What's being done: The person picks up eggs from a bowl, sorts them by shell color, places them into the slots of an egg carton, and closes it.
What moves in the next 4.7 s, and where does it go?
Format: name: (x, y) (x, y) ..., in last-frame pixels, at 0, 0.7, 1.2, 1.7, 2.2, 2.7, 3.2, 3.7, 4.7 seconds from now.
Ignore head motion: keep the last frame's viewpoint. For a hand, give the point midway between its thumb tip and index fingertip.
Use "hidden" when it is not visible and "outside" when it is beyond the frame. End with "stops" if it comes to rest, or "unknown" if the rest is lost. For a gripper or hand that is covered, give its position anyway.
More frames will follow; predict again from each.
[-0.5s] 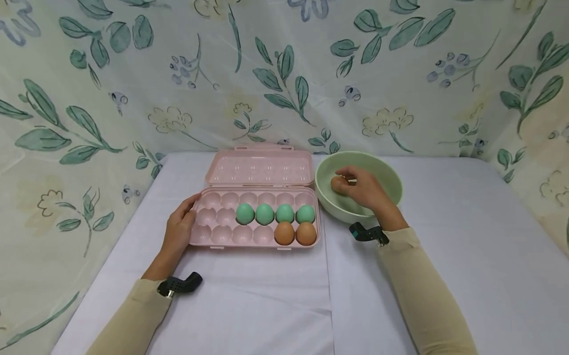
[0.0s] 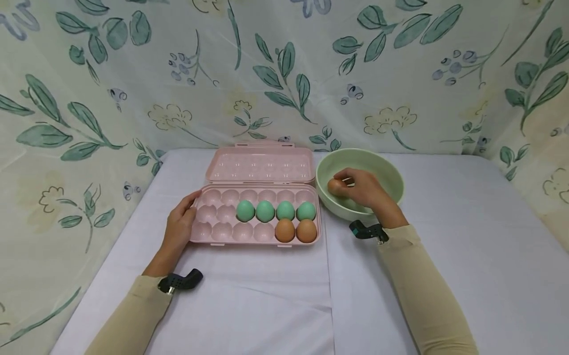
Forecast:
brown egg: (337, 186) (333, 190) (332, 189) (331, 188) (331, 184) (327, 179) (311, 183) (294, 193) (273, 214)
right hand: (340, 183) (334, 188) (332, 187) (332, 185) (334, 181) (330, 176) (314, 181) (296, 189) (274, 211)

